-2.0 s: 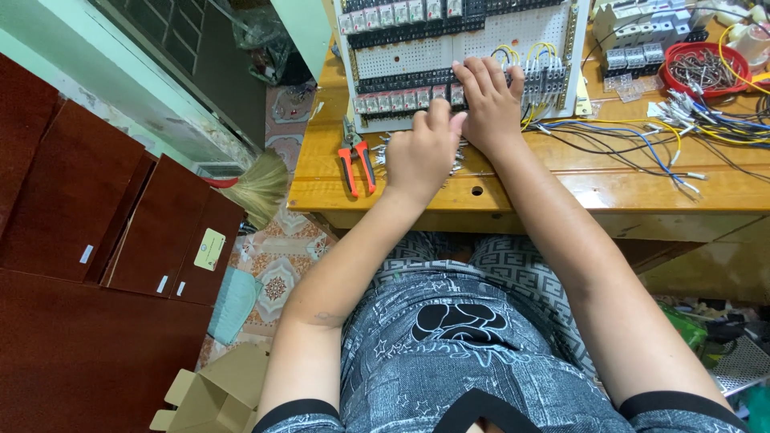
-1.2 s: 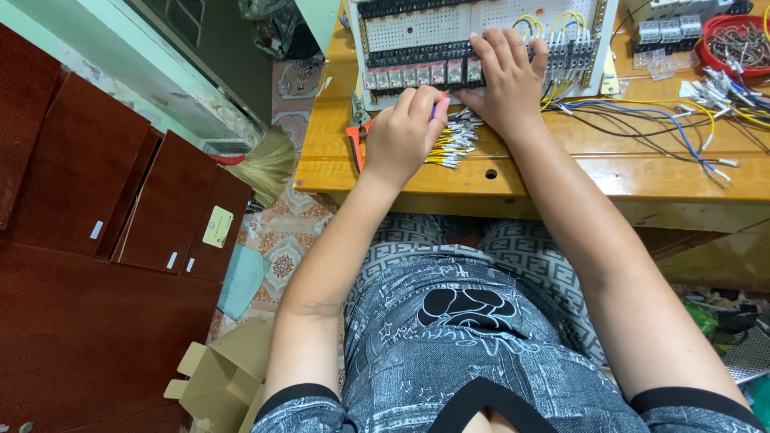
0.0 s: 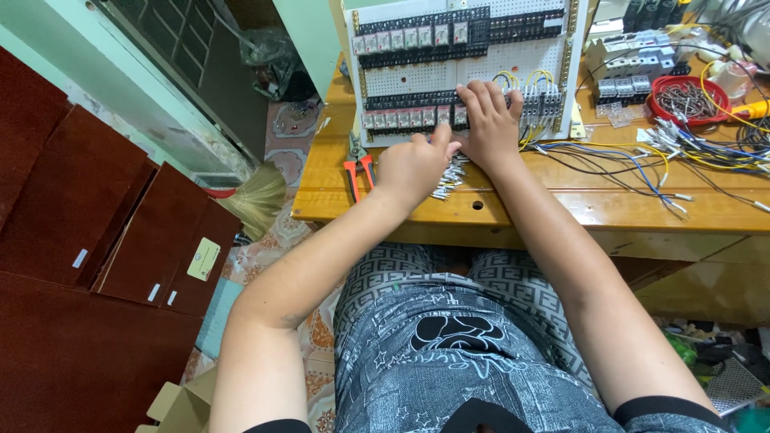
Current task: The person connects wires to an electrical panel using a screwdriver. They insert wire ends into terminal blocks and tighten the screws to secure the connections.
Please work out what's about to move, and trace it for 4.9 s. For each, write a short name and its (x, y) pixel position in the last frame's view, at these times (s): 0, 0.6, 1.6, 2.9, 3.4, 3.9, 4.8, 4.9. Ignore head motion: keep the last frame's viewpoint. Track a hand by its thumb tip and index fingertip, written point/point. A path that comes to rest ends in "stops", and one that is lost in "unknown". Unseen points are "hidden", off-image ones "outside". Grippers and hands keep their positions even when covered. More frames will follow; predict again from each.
orange and blue screwdriver: hidden (447, 144) hidden (426, 147) hidden hidden hidden hidden
left hand: (460, 148)/(440, 129) (457, 153)/(455, 143) (461, 151)/(450, 114) (435, 146)/(425, 149) (455, 144)/(457, 145) (441, 144)/(460, 115) (462, 151)/(474, 129) (462, 145)/(472, 129)
right hand: (452, 123)/(461, 89) (458, 129)/(462, 89) (452, 127)/(462, 90) (449, 134)/(462, 91) (466, 127)/(463, 91) (458, 124)/(464, 89) (469, 119)/(460, 91) (469, 120)/(460, 91)

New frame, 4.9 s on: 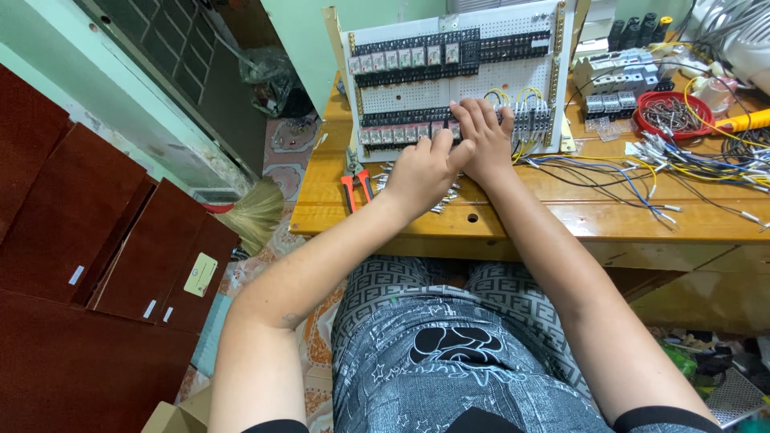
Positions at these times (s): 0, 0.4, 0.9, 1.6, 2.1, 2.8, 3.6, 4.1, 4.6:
orange and blue screwdriver: hidden hidden hidden (397, 214) (428, 260) (429, 264) (419, 266) (403, 223) (429, 195)
short dark red wire with white ends: hidden hidden hidden hidden hidden hidden (433, 161) (446, 176) (449, 174)
left hand: (454, 155)/(463, 140) (444, 147)/(439, 129) (439, 154)/(444, 127) (403, 244)/(407, 226) (437, 291)/(449, 270) (440, 291)/(450, 273) (438, 281)/(441, 274) (425, 224)/(426, 216) (439, 203)/(435, 194)
right hand: (461, 131)/(452, 104) (449, 142)/(454, 103) (447, 144)/(454, 103) (475, 134)/(482, 120) (429, 193)/(430, 181) (419, 184)/(421, 178) (426, 157)/(426, 151) (444, 154)/(444, 148) (457, 149)/(461, 143)

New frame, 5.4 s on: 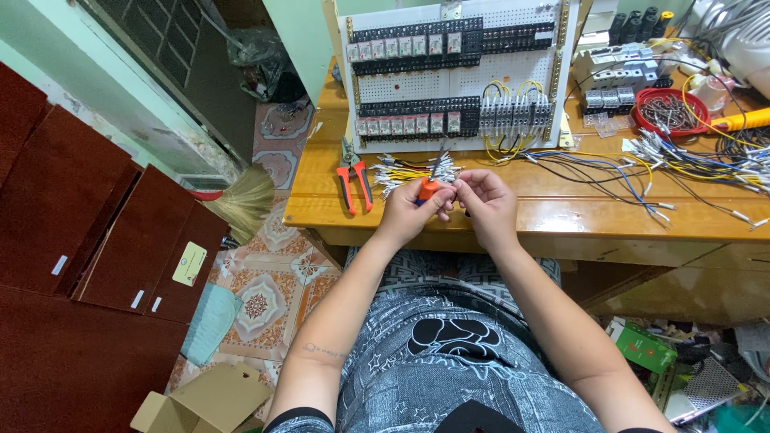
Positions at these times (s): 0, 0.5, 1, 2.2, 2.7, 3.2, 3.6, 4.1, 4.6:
orange and blue screwdriver: (431, 185) (419, 185) (433, 194) (420, 168) (430, 154) (421, 127) (422, 131) (424, 140) (426, 145)
short dark red wire with white ends: (454, 190) (458, 193) (462, 206) (452, 181) (452, 171) (466, 161) stops
left hand: (451, 194)/(452, 188) (450, 197)/(451, 177) (460, 200)/(455, 187) (439, 175)/(433, 168) (440, 157)/(437, 155) (427, 139)/(423, 121) (427, 142)/(425, 121) (427, 153)/(427, 132) (430, 159)/(429, 138)
right hand: (457, 180)/(461, 173) (479, 175)/(474, 167) (471, 191)/(474, 186) (460, 158)/(463, 154) (454, 155)/(458, 153) (468, 147)/(469, 142) stops

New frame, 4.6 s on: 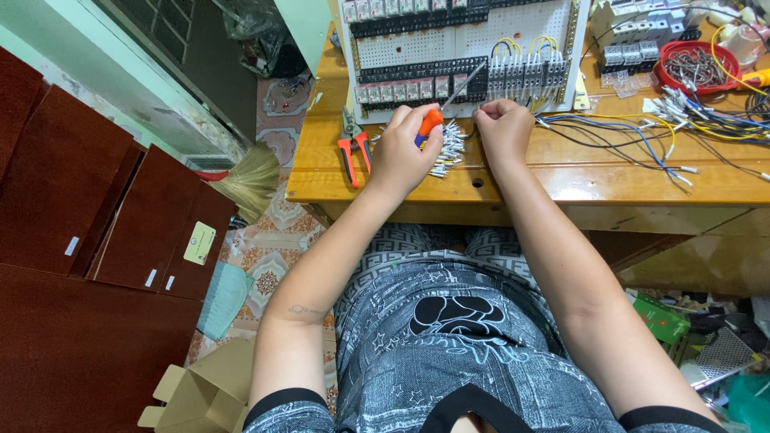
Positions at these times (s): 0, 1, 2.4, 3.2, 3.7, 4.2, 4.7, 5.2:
orange and blue screwdriver: (434, 115) (462, 105) hidden (480, 115) hidden hidden hidden hidden
left hand: (438, 130)/(437, 107) (439, 114)/(446, 118) (496, 131)/(511, 115) (481, 126)/(487, 118) (482, 115)/(485, 61) (498, 101)/(489, 67) (492, 94)/(498, 64) (487, 95)/(496, 65)
right hand: (479, 111)/(482, 106) (481, 110)/(477, 112) (484, 108)/(483, 115) (489, 115)/(481, 115) (473, 104)/(473, 112) (491, 93)/(489, 106) (495, 85)/(485, 88) (471, 96)/(483, 103)

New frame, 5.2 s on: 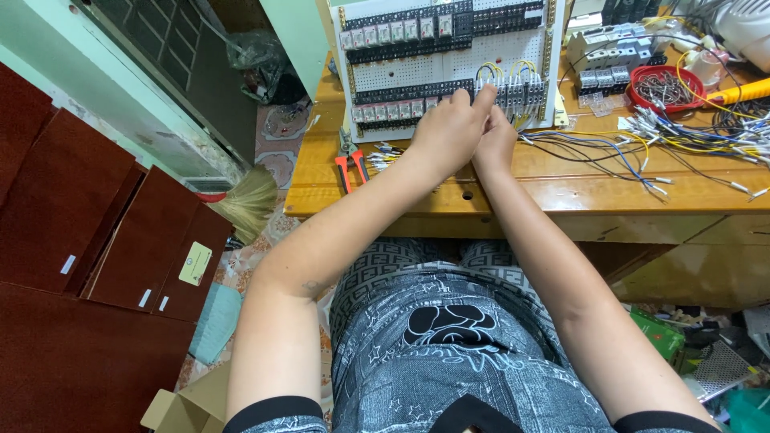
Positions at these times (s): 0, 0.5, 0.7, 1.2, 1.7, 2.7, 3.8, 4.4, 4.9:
orange and blue screwdriver: hidden hidden (457, 105) (388, 116) (395, 122) (426, 134) (441, 122) (438, 125) (437, 128)
short dark red wire with white ends: hidden hidden (462, 143) (444, 145) (439, 138) (445, 133) hidden hidden hidden
left hand: (480, 116)/(488, 89) (473, 121)/(485, 105) (457, 112)/(460, 96) (377, 127)/(379, 119) (387, 140)/(389, 132) (421, 144)/(424, 130) (433, 134)/(454, 115) (446, 128)/(456, 119) (444, 153)/(462, 114)
right hand: (465, 118)/(476, 124) (472, 124)/(474, 124) (473, 136)/(474, 131) (435, 145)/(441, 142) (441, 137)/(440, 139) (443, 131)/(445, 135) (449, 130)/(455, 143) (450, 129)/(452, 134) (449, 131)/(449, 138)

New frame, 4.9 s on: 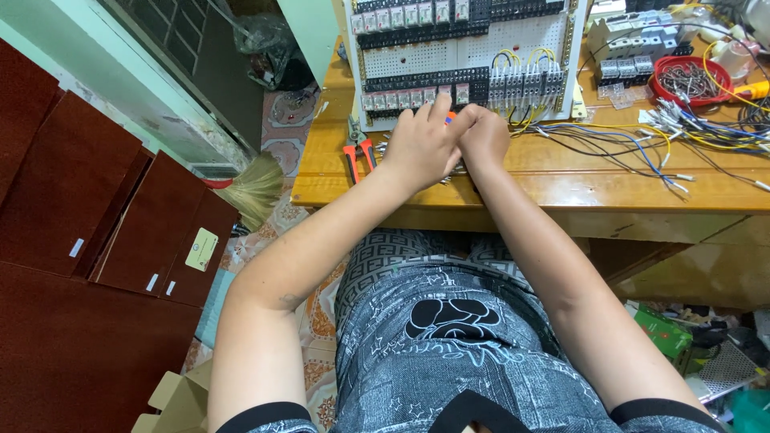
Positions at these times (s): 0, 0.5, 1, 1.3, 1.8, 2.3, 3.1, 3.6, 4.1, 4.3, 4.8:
left hand: (458, 143)/(479, 102) (462, 121)/(461, 101) (463, 107)/(452, 83) (458, 118)/(464, 72) (454, 121)/(467, 68) (455, 141)/(459, 103) (457, 112)/(444, 73) (457, 124)/(473, 72) (456, 112)/(473, 80) (456, 118)/(481, 98) (458, 119)/(467, 96)

